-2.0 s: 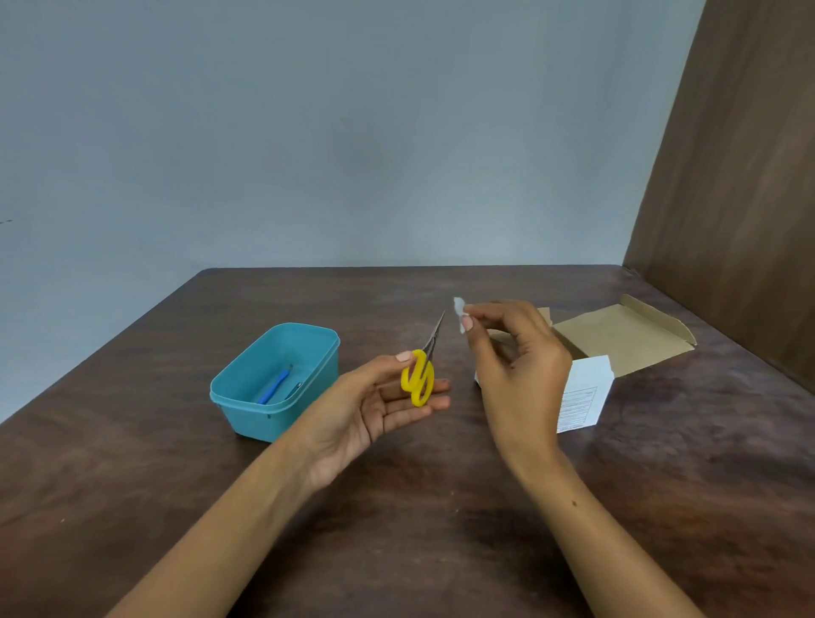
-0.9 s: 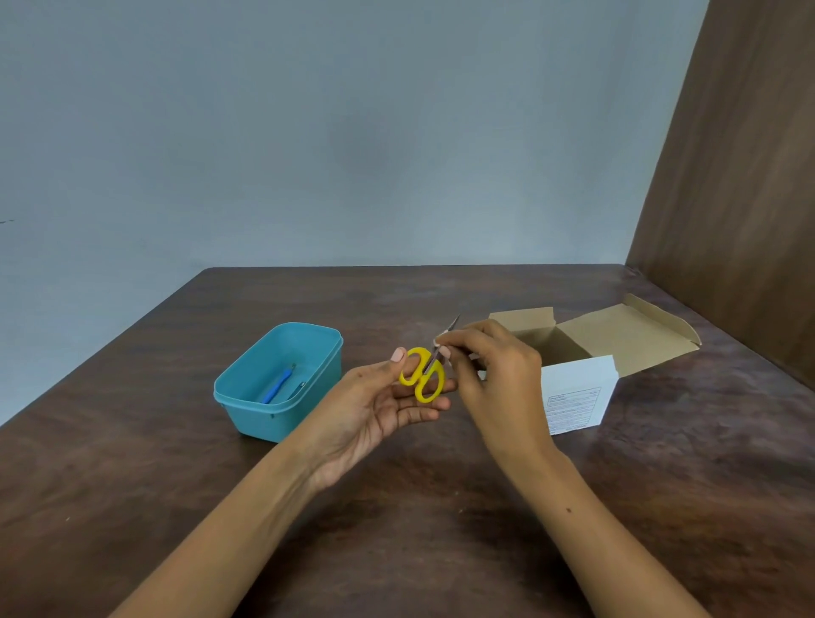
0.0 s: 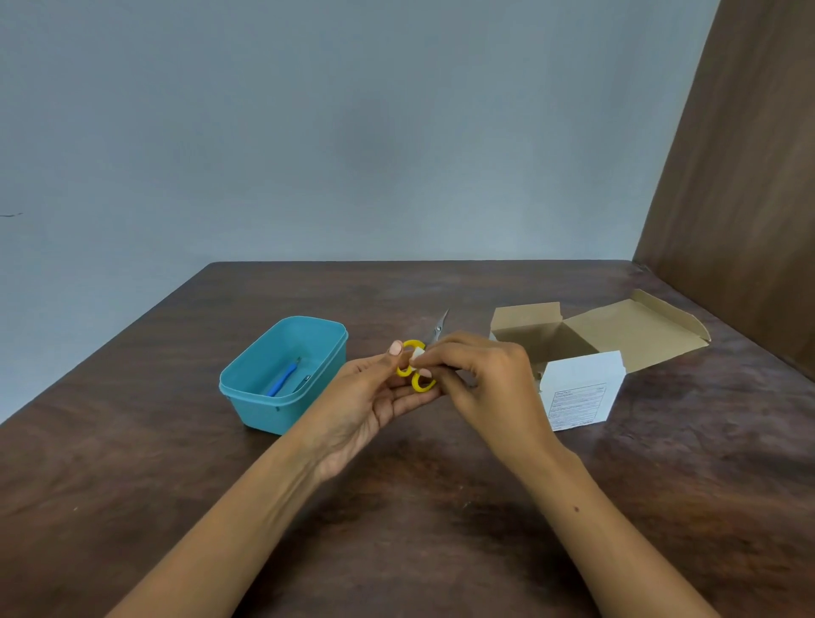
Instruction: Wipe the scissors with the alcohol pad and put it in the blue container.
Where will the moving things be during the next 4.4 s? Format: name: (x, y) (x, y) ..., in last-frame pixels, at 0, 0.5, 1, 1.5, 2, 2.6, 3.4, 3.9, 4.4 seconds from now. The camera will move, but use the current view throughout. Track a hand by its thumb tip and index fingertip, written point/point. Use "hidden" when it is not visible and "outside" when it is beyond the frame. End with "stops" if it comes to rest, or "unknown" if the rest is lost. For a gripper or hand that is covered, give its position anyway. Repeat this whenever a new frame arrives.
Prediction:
small yellow-handled scissors: (424, 353) (427, 350) (440, 360) (436, 356) (445, 356) (432, 364) (411, 357) (407, 355) (400, 350)
white alcohol pad: (419, 356) (430, 344) (450, 332) (453, 329) (472, 310) (428, 344) (420, 357) (424, 362) (423, 365)
left hand: (403, 341)/(437, 357) (408, 343)/(443, 363) (417, 353)/(451, 375) (411, 348)/(449, 367) (415, 351)/(455, 370) (419, 361)/(446, 365) (416, 373)/(419, 356) (410, 369)/(416, 354) (401, 361)/(407, 345)
right hand: (427, 364)/(413, 358) (440, 355)/(425, 348) (463, 337)/(450, 330) (467, 335)/(454, 324) (486, 322)/(475, 308) (445, 354)/(428, 350) (432, 367)/(416, 363) (431, 370)/(422, 368) (426, 375)/(418, 368)

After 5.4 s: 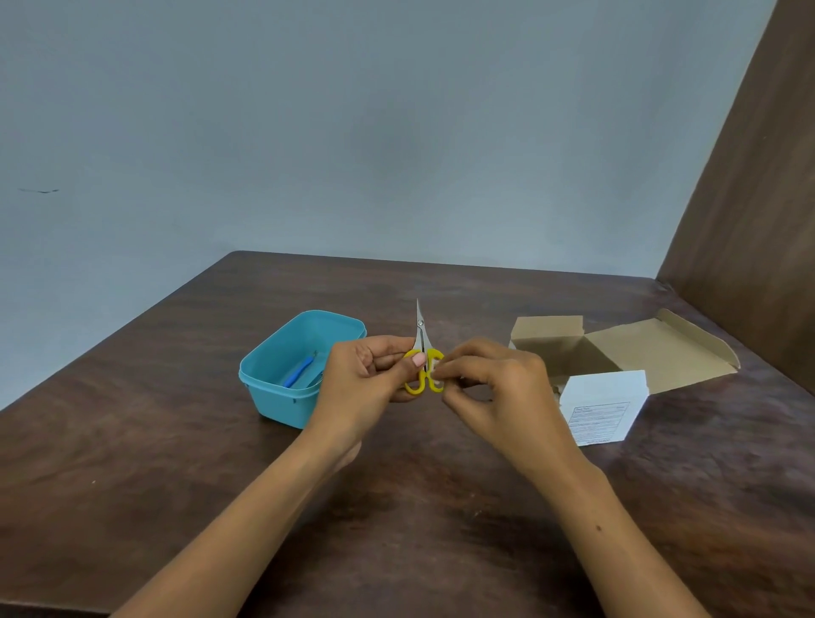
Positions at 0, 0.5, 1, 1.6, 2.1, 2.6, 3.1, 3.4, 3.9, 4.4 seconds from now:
small yellow-handled scissors: (423, 349) (426, 352) (415, 339) (436, 342) (438, 344) (436, 342) (432, 342) (437, 335) (437, 335) (429, 340)
white alcohol pad: (434, 370) (427, 383) (427, 388) (464, 351) (455, 360) (451, 362) (448, 364) (463, 380) (461, 355) (452, 363)
right hand: (444, 379)/(432, 376) (439, 392)/(428, 392) (441, 394)/(436, 401) (470, 348)/(464, 337) (451, 360)/(451, 343) (454, 366)/(447, 348) (450, 368)/(442, 351) (462, 373)/(458, 371) (466, 345)/(465, 329) (464, 348)/(455, 336)

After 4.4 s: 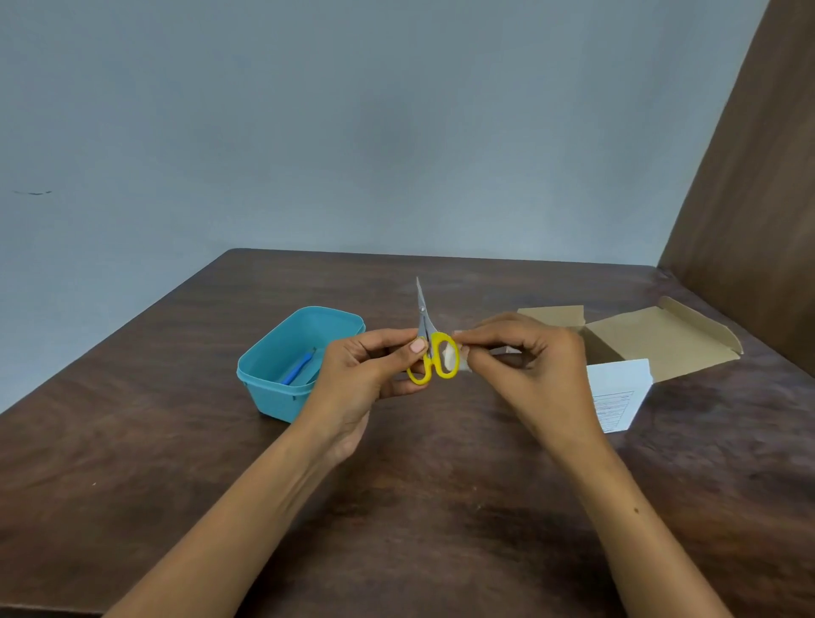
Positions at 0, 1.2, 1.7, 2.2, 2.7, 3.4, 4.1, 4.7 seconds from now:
small yellow-handled scissors: (428, 334) (418, 330) (416, 336) (411, 339) (410, 340) (418, 322) (426, 346) (422, 339)
white alcohol pad: (452, 357) (443, 360) (439, 375) (420, 377) (421, 379) (449, 368) (442, 347) (443, 347)
left hand: (423, 347)/(428, 335) (417, 344)/(420, 331) (418, 332)/(429, 326) (414, 335)/(424, 340) (412, 336)/(420, 341) (417, 330)/(424, 322) (428, 352)/(436, 346) (417, 341)/(425, 339)
right hand: (463, 341)/(454, 329) (463, 363)/(445, 362) (455, 373)/(435, 371) (431, 386)/(420, 382) (428, 397)/(422, 392) (449, 361)/(463, 346) (476, 344)/(442, 338) (461, 347)/(454, 347)

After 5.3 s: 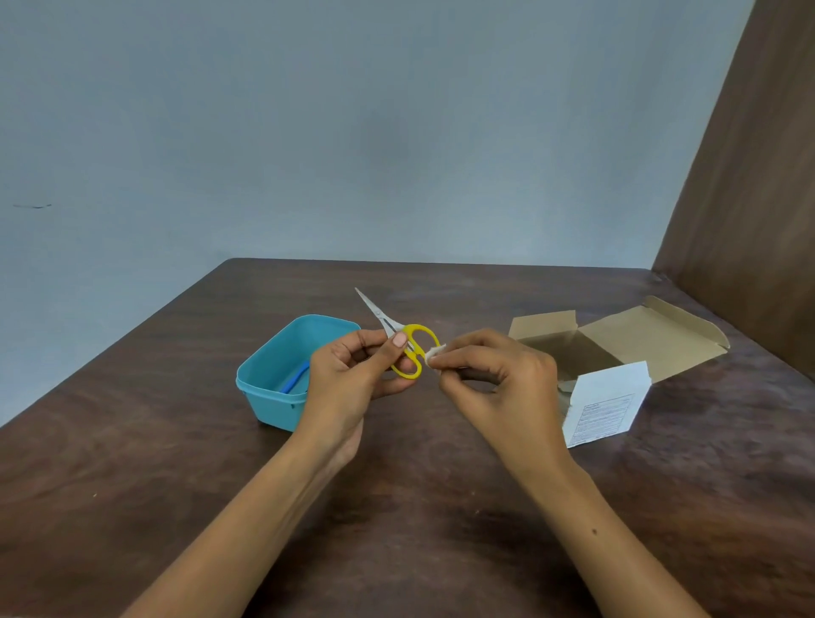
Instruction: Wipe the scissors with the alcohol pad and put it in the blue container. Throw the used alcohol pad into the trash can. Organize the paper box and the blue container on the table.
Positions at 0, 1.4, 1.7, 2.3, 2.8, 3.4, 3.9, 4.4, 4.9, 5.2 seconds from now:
small yellow-handled scissors: (397, 334) (307, 355) (306, 374) hidden hidden hidden hidden hidden hidden hidden
white alcohol pad: (434, 356) (416, 379) (416, 379) (446, 363) (567, 476) outside outside hidden hidden hidden
left hand: (402, 336)/(406, 336) (314, 343)/(310, 345) (324, 342)/(321, 340) (402, 353)/(407, 344) (523, 446)/(538, 429) outside outside outside (577, 497)/(579, 454) (566, 450)/(562, 412)
right hand: (443, 364)/(430, 355) (426, 380)/(420, 374) (424, 381)/(419, 376) (454, 361)/(455, 364) (590, 475)/(582, 470) outside outside outside (637, 487)/(661, 454) (573, 440)/(635, 405)

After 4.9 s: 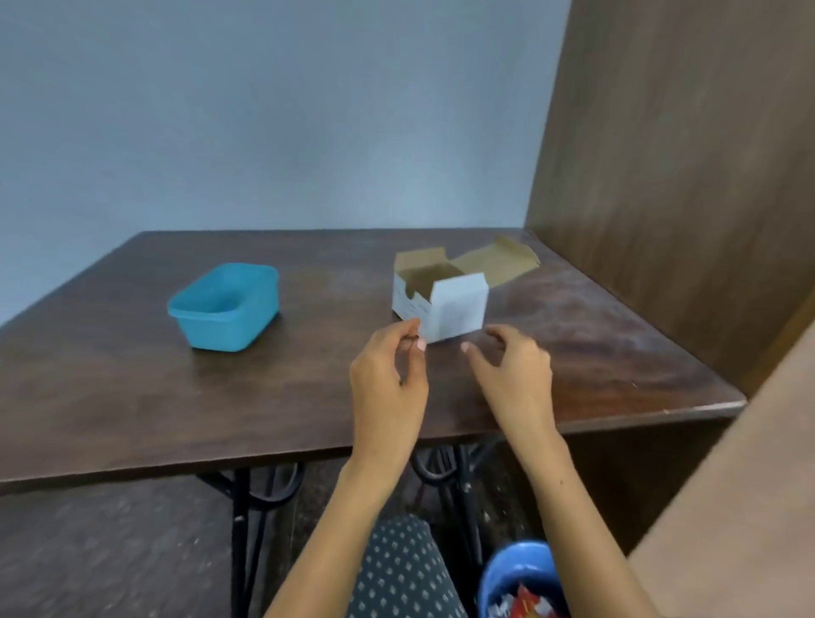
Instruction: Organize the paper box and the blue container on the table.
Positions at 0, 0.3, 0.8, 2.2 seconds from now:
open white paper box: (441, 296) (440, 294) (422, 292) (415, 292)
blue plastic container: (225, 307) (225, 307) (225, 307) (260, 306)
left hand: (419, 342)/(421, 318) (426, 331)/(425, 309) (405, 316)/(403, 300) (235, 310)/(212, 295)
right hand: (465, 342)/(483, 324) (437, 332)/(481, 307) (420, 340)/(456, 303) (248, 319)/(270, 294)

